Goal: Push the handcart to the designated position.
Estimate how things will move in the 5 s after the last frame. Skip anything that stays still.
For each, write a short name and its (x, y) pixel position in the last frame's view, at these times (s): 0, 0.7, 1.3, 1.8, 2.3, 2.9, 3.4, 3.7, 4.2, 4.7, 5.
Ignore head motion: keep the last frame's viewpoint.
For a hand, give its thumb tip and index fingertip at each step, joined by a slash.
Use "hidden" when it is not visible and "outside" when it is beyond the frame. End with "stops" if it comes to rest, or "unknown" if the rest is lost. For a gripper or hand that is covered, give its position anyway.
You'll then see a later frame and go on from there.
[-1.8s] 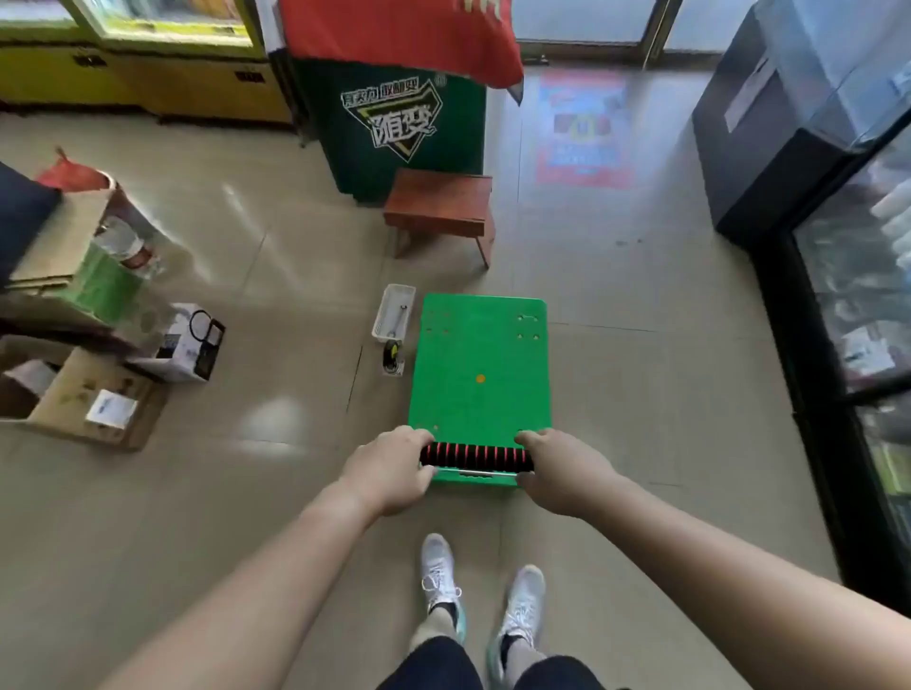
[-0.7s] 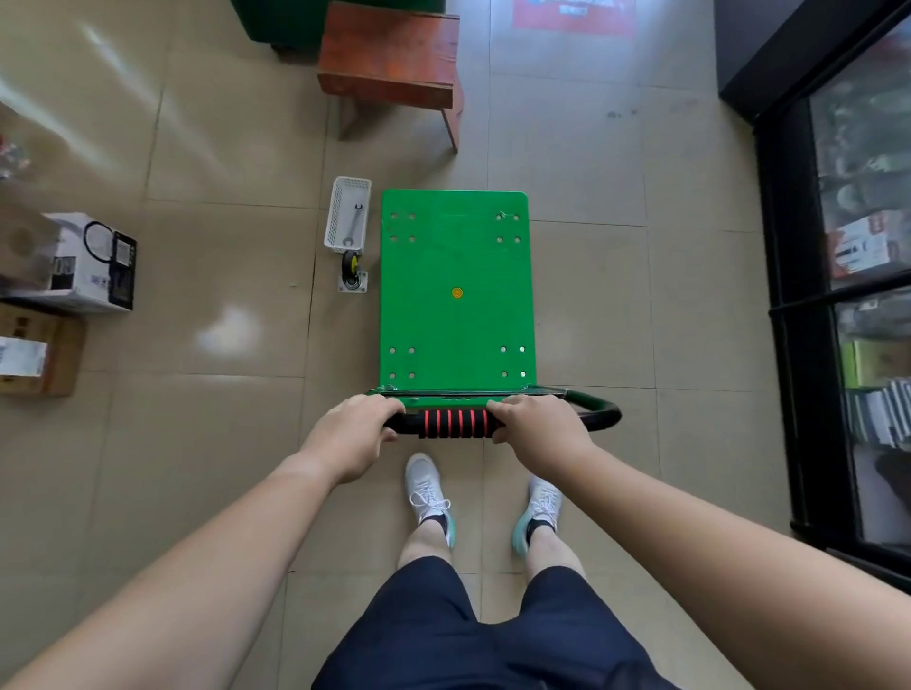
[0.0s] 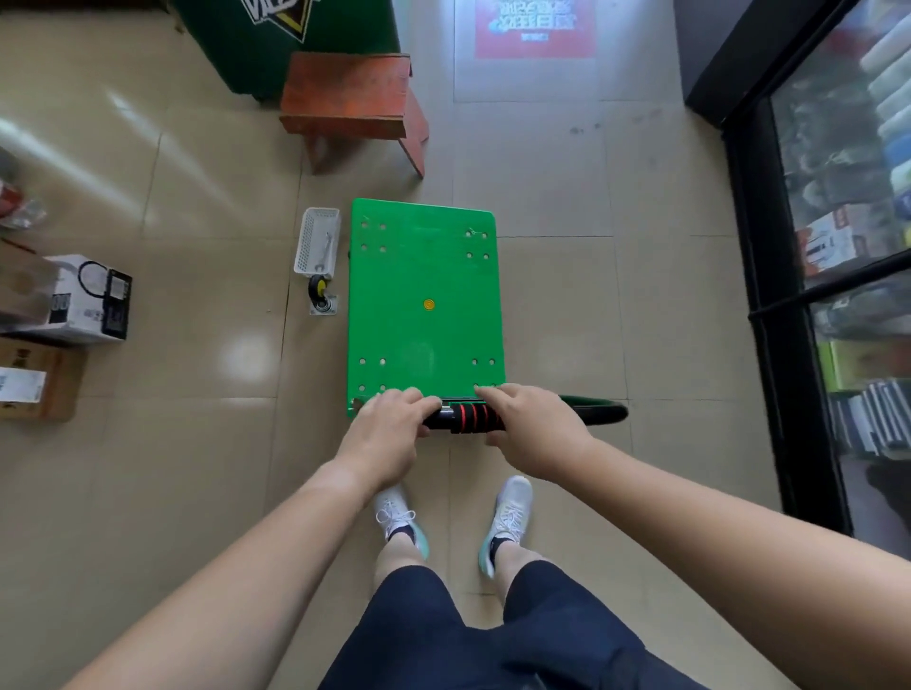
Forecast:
green platform handcart with black handle: (428, 304) (454, 295) (557, 288) (569, 289) (600, 290) (606, 296) (597, 304) (592, 302) (566, 299) (505, 303) (476, 296)
left hand: (420, 418)/(437, 398) (484, 432)/(488, 411) (642, 431)/(636, 398) (708, 411)/(693, 400) (716, 417)/(712, 401) (714, 409)/(712, 389) (714, 405)/(720, 395) (660, 414)/(673, 391) (616, 397)/(606, 388) (549, 394)/(542, 386) (514, 389)/(508, 381)
right hand: (488, 430)/(480, 390) (577, 433)/(562, 409) (710, 425)/(699, 416) (734, 422)/(722, 402) (751, 415)/(738, 401) (782, 415)/(764, 397) (753, 412)/(742, 401) (764, 417)/(746, 403) (727, 410)/(701, 394) (660, 420)/(639, 404) (623, 401)/(608, 386)

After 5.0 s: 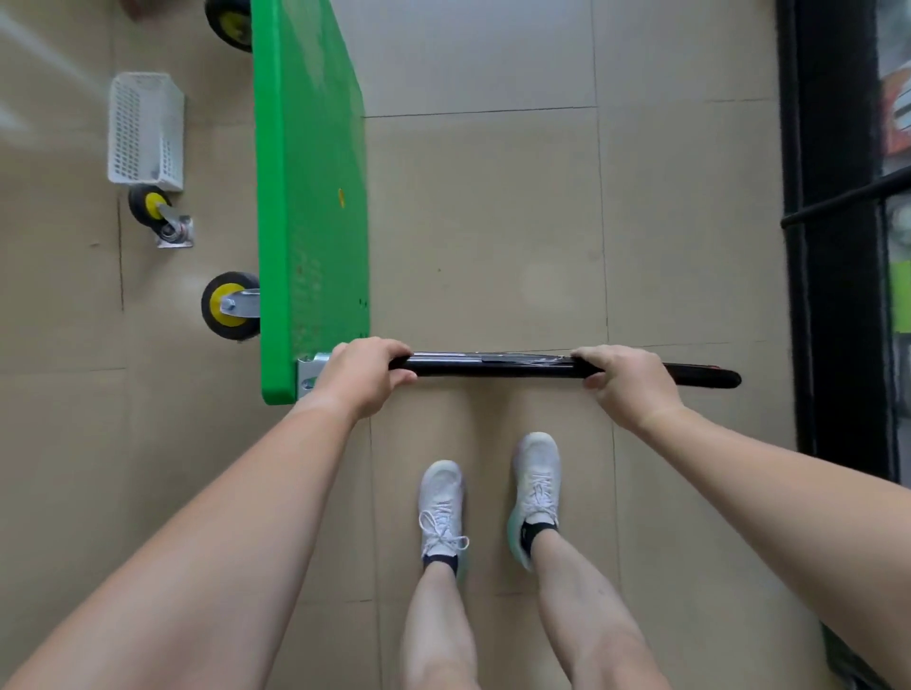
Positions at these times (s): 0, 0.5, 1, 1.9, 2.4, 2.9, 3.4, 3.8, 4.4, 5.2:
green platform handcart with black handle: (330, 201) (276, 217) (233, 228) outside stops
left hand: (412, 368)/(407, 351) (338, 392)/(334, 370) (284, 410)/(282, 387) outside unknown
right hand: (598, 378)/(575, 352) (525, 395)/(495, 368) (470, 406)/(441, 380) (124, 20)/outside unknown

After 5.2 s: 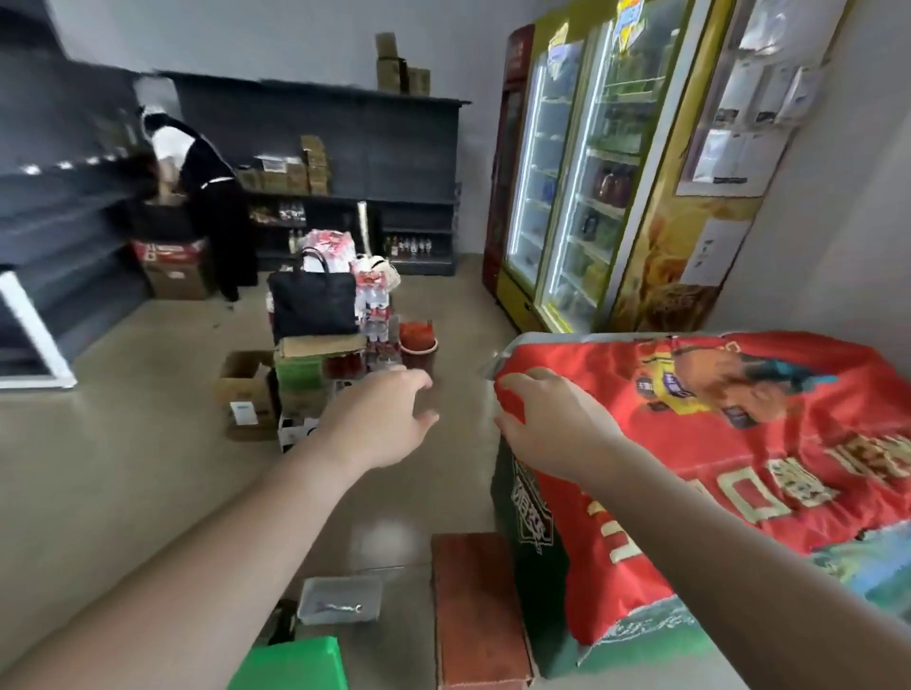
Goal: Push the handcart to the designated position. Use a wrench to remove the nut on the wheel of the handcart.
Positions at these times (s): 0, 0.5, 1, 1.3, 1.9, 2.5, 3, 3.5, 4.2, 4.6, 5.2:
green platform handcart with black handle: (289, 667) (289, 667) (289, 667) (289, 667) (289, 667) (289, 667) (270, 626) (282, 617) (277, 623) (282, 618) (285, 596)
left hand: (440, 408)/(433, 375) (266, 442)/(246, 424) (145, 428)/(130, 420) (61, 458)/(32, 451) (146, 558)/(115, 577) (205, 655)/(173, 671) (259, 647)/(229, 671) (282, 633)/(247, 652) (254, 634)/(214, 656) (260, 640)/(222, 644) (255, 619)/(219, 626)
right hand: (502, 407)/(502, 385) (324, 406)/(315, 391) (194, 385)/(182, 368) (104, 410)/(83, 396) (147, 494)/(123, 499) (221, 602)/(201, 603) (219, 667)/(205, 661) (245, 652)/(234, 653) (224, 657)/(200, 657) (236, 647)/(211, 652) (232, 629)/(207, 629)

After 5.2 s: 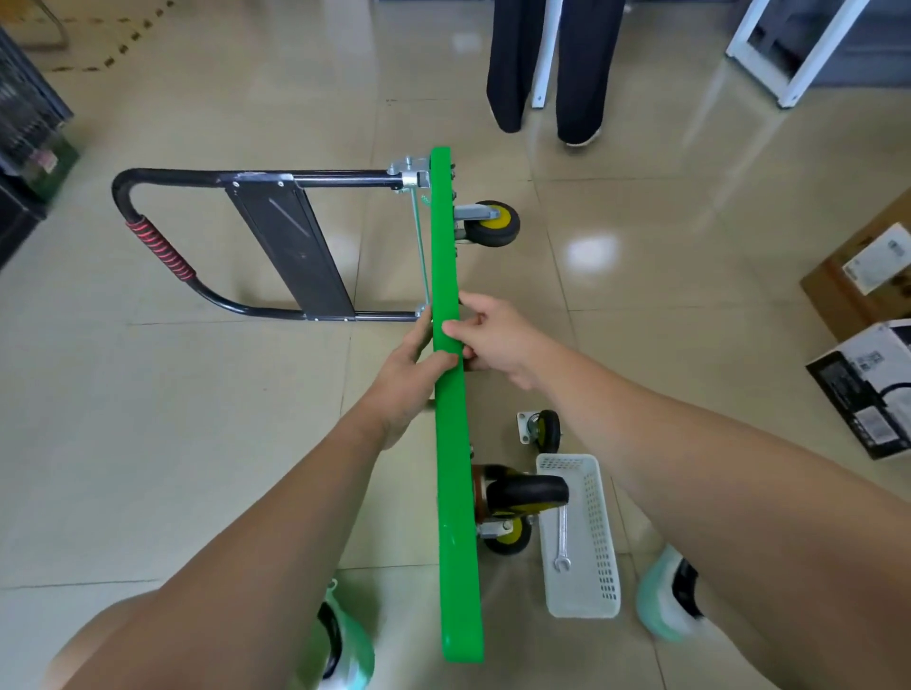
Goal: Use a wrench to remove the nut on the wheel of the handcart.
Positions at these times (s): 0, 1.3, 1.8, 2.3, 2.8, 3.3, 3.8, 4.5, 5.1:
green platform handcart with black handle: (450, 377) (425, 395) (418, 382) (423, 381) (441, 373) stops
silver open-ended wrench: (561, 529) (561, 525) (557, 527) (555, 529) (580, 418) (554, 347) (528, 346) (527, 358) (485, 369)
left hand: (457, 356)/(445, 299) (464, 369)/(436, 318) (472, 373)/(445, 321) (468, 367)/(446, 314) (468, 368)/(444, 316) (467, 371)/(441, 315) (469, 373)/(439, 313) (460, 368)/(441, 318) (453, 371)/(437, 319)
right hand: (445, 325)/(451, 291) (564, 513)/(566, 520) (559, 541)/(565, 537) (561, 530)/(561, 532) (579, 418)/(580, 405) (555, 346)/(532, 344) (521, 311)/(519, 353) (526, 328)/(521, 338) (479, 350)/(474, 343)

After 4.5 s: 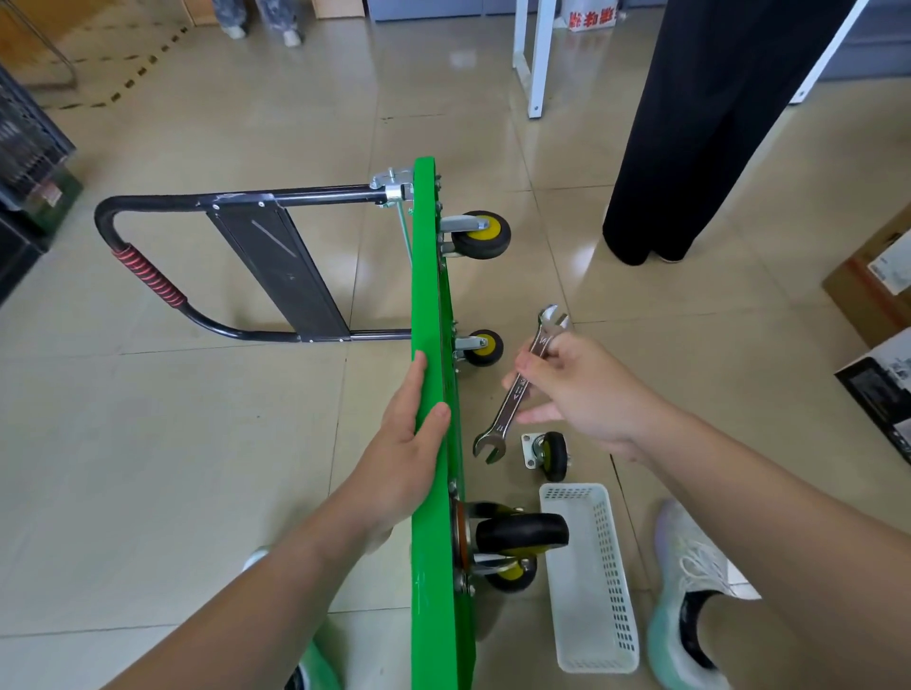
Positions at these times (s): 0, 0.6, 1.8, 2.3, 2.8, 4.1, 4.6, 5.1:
silver open-ended wrench: (520, 384) (471, 398) (453, 405) (456, 407) (469, 388) (455, 409) (458, 410) (461, 421)
right hand: (512, 355)/(508, 366) (461, 380)/(454, 373) (437, 379)/(434, 383) (440, 382)/(438, 383) (460, 358)/(455, 354) (439, 386)/(433, 379) (447, 387)/(439, 369) (447, 405)/(440, 391)

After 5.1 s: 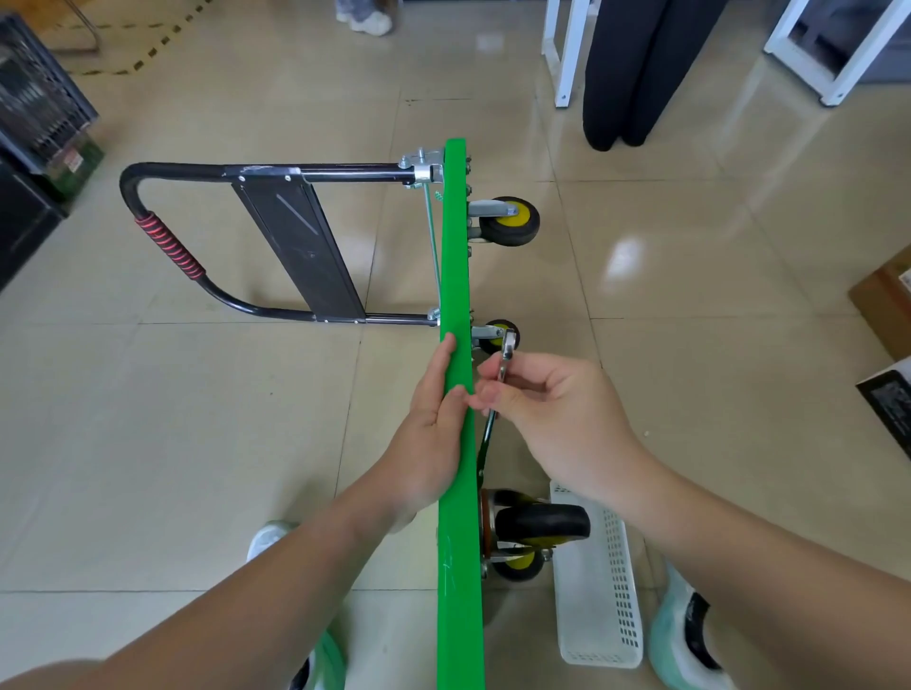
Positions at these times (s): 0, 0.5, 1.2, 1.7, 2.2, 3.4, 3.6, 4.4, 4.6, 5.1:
silver open-ended wrench: (494, 405) (508, 373) (489, 387) (486, 391) (497, 397) (490, 392) (498, 406) (487, 400) (489, 396) (507, 431)
left hand: (460, 376)/(452, 327) (459, 384)/(455, 329) (457, 391)/(454, 334) stops
right hand: (480, 389)/(475, 374) (505, 340)/(500, 335) (480, 353)/(471, 355) (473, 360)/(465, 359) (488, 374)/(484, 362) (481, 368)/(474, 360) (486, 401)/(482, 384) (478, 371)/(471, 375) (480, 364)/(468, 366) (500, 441)/(492, 418)

